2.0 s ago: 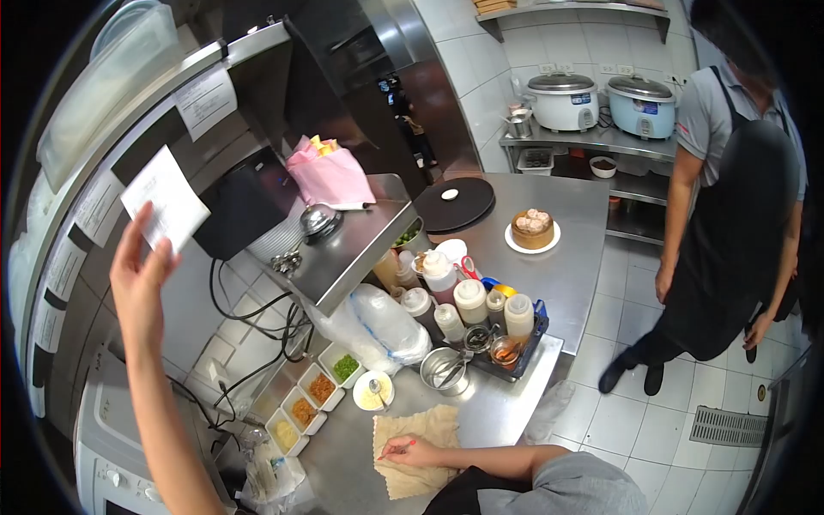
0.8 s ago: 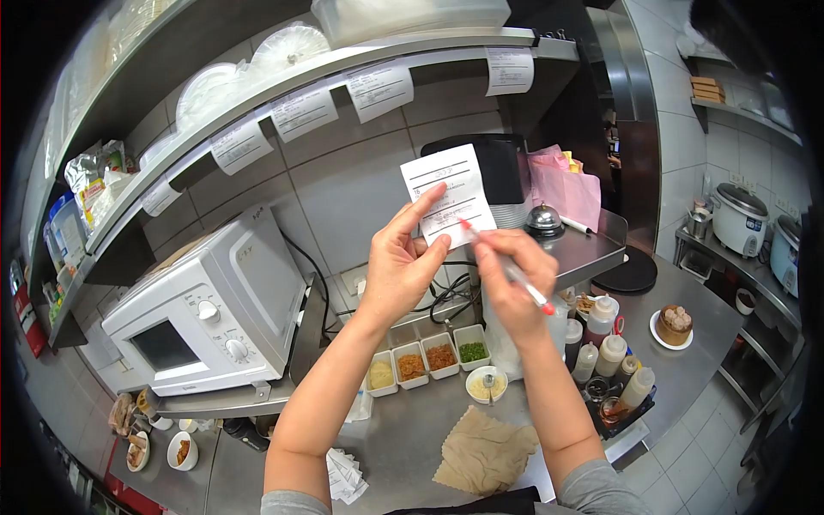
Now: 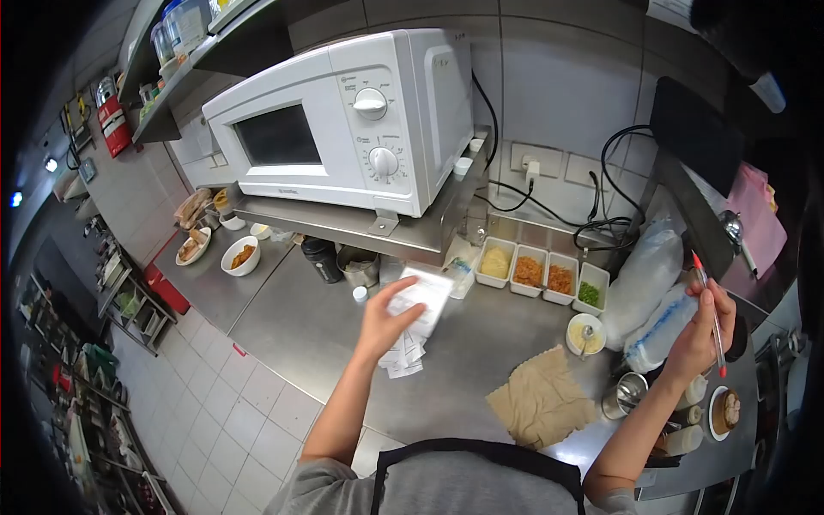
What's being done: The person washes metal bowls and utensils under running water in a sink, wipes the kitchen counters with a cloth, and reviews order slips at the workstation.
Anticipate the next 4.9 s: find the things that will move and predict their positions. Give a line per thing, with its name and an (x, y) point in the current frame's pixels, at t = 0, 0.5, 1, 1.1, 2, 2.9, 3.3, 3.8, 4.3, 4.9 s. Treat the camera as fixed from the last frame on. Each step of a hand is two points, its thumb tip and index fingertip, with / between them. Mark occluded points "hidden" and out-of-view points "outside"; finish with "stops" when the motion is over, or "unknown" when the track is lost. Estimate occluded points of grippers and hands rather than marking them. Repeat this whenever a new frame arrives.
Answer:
white order slip: (420, 300) (389, 328) (398, 321) (403, 322) (391, 331) stops
red pen: (711, 315) (625, 296) (721, 106) (731, 72) (556, 360) stops
left hand: (427, 311)/(419, 281) (390, 348)/(378, 320) (415, 340)/(393, 300) (426, 343)/(411, 305) (480, 356)/(486, 326) (441, 359)/(446, 336) (451, 365)/(463, 344) (472, 381)/(485, 362) (576, 404)/(589, 384) (613, 400)/(622, 375)
right hand: (705, 295)/(707, 284) (639, 273)/(640, 266) (721, 93)/(710, 71) (726, 62)/(713, 39) (586, 353)/(595, 320) unknown

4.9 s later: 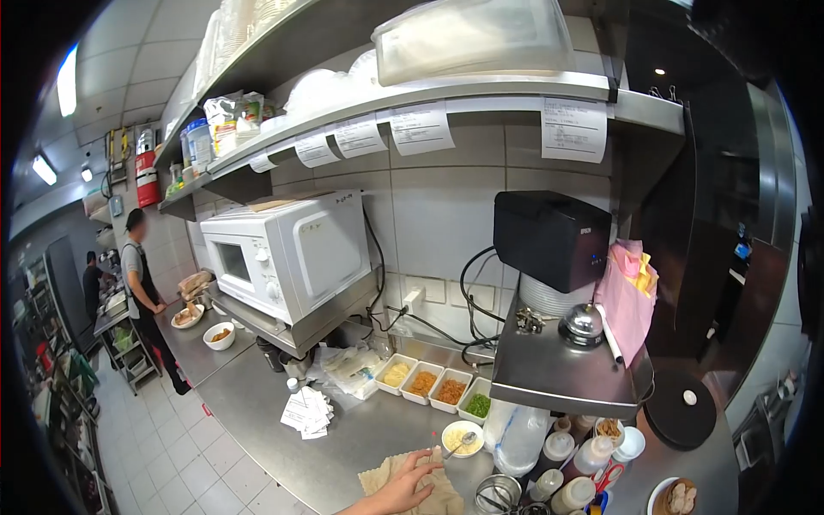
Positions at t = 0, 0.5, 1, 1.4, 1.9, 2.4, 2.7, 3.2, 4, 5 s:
bamboo dumpling steamer on white plate: (675, 498) (675, 498) (594, 510) (513, 506) (410, 481) (343, 471) (348, 471) (344, 465) (338, 456) (333, 455)
left hand: (434, 486)/(444, 465) (432, 492)/(442, 470) (422, 496)/(436, 477) (425, 514)/(438, 500) (337, 451)/(363, 463) (294, 451)/(317, 457) (300, 450)/(323, 457) unknown
right hand: (646, 512)/(649, 511) (622, 479)/(628, 475) (611, 460)/(624, 449) (494, 475)/(514, 457) (402, 495)/(417, 477) (357, 472)/(336, 455) (374, 472)/(354, 460) (402, 433)/(352, 398) (438, 216)/(415, 147) (349, 304)/(322, 254)

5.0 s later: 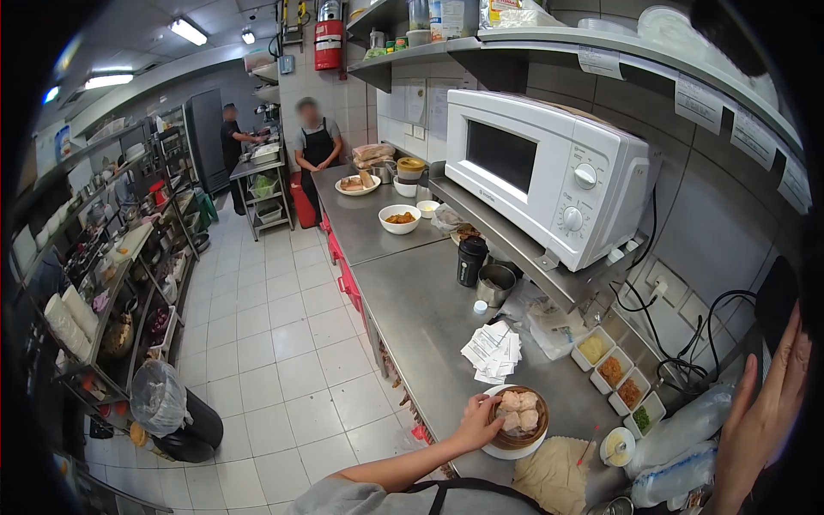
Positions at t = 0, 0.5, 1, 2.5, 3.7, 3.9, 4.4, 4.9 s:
white order slip: hidden (605, 358) (506, 331) (487, 347) stops
bamboo dumpling steamer on white plate: (515, 420) (514, 418) (514, 418) (532, 421) (530, 421) (529, 422) (528, 422) (522, 420)
small clear squeeze bottle: hidden hidden (657, 509) (599, 449) (595, 429) (590, 438) (592, 433) (680, 494)
left hand: (503, 419)/(498, 398) (519, 425)/(536, 408) (505, 339)/(503, 320) (506, 410)/(503, 401) (506, 412)/(503, 403) (506, 412)/(504, 403) (506, 410)/(505, 403) (494, 406)/(502, 398)
right hand: (775, 361)/(796, 310) (618, 442)/(626, 395) (563, 481)/(572, 459) (590, 466)/(613, 442) (580, 422)/(582, 408) (574, 435)/(578, 416) (580, 425)/(582, 409) (656, 505)/(684, 487)

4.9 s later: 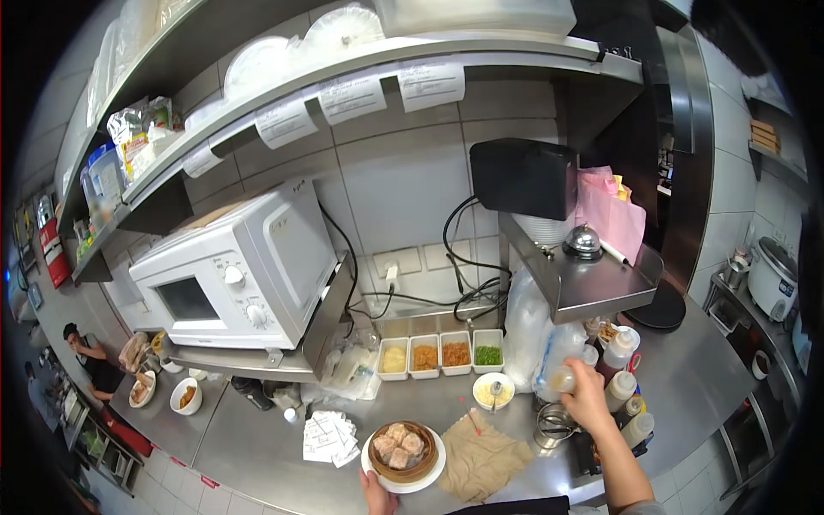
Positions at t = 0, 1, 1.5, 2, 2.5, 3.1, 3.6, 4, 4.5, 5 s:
white order slip: (431, 85) (431, 85) (431, 85) (460, 229) (311, 416) (328, 443) stops
white order slip: (352, 98) (352, 98) (352, 98) (352, 98) (352, 98) (352, 98) (357, 99) (517, 80) (512, 74) (512, 74)
white order slip: (286, 122) (286, 122) (286, 122) (286, 122) (286, 122) (286, 122) (289, 122) (437, 84) stops
folded white order slip: (201, 161) (201, 161) (201, 161) (201, 161) (201, 161) (201, 161) (201, 161) (201, 161) (196, 161) (260, 162)
bamboo dumpling steamer on white plate: (403, 454) (653, 390) (717, 321) (696, 319) (630, 343) (630, 343) hidden hidden hidden hidden
small clear squeeze bottle: (570, 372) (586, 387) (592, 393) stops
left hand: (369, 471)/(369, 460) (598, 379)/(606, 381) (458, 163)/(474, 148) (440, 259)/(412, 221) (316, 417)/(297, 408) (337, 423)/(356, 384) (271, 114)/(283, 124) (413, 71)/(416, 84) (207, 144)/(195, 175) (241, 167)/(248, 160)
right hand: (565, 395)/(568, 365) (677, 393)/(659, 385) (725, 341)/(717, 333) (715, 307)/(707, 304) (710, 289)/(702, 285) (664, 224)/(643, 205) (387, 108)/(370, 94) (549, 96)/(534, 81) (566, 164)/(549, 133) (511, 242)/(487, 205)

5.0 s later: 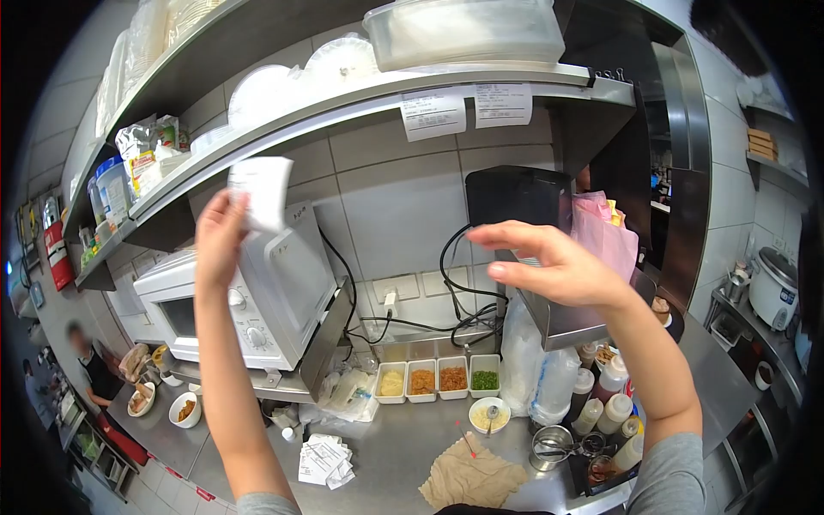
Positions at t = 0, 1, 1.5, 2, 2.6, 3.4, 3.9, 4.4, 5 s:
white order slip: (319, 460) (319, 460) (319, 460) (319, 460) (318, 459) (316, 458) (324, 436) (330, 439) (330, 439)
folded white order slip: (261, 192) (447, 303) (459, 286) (288, 164) (288, 156) stops
tan cloth: (471, 474) (471, 474) (471, 474) (471, 474) (471, 474) (465, 483) (460, 475) (364, 509) (501, 494)
pile of order slips: (326, 462) (326, 462) (326, 462) (326, 462) (326, 462) (322, 460) (329, 437) stops
left hand: (243, 197)/(250, 190) (450, 248)/(437, 274) (420, 282)/(425, 281) (298, 186)/(283, 168) (357, 357)/(341, 325) (325, 469)/(309, 456) (341, 448)/(326, 434) outside outside
right hand: (493, 275)/(473, 239) (494, 294)/(480, 308) (483, 260)/(466, 233) (491, 271)/(480, 242) (465, 390)/(475, 402) (463, 444)/(467, 439) (452, 481)/(450, 474) outside/(339, 513) (509, 483)/(511, 469)

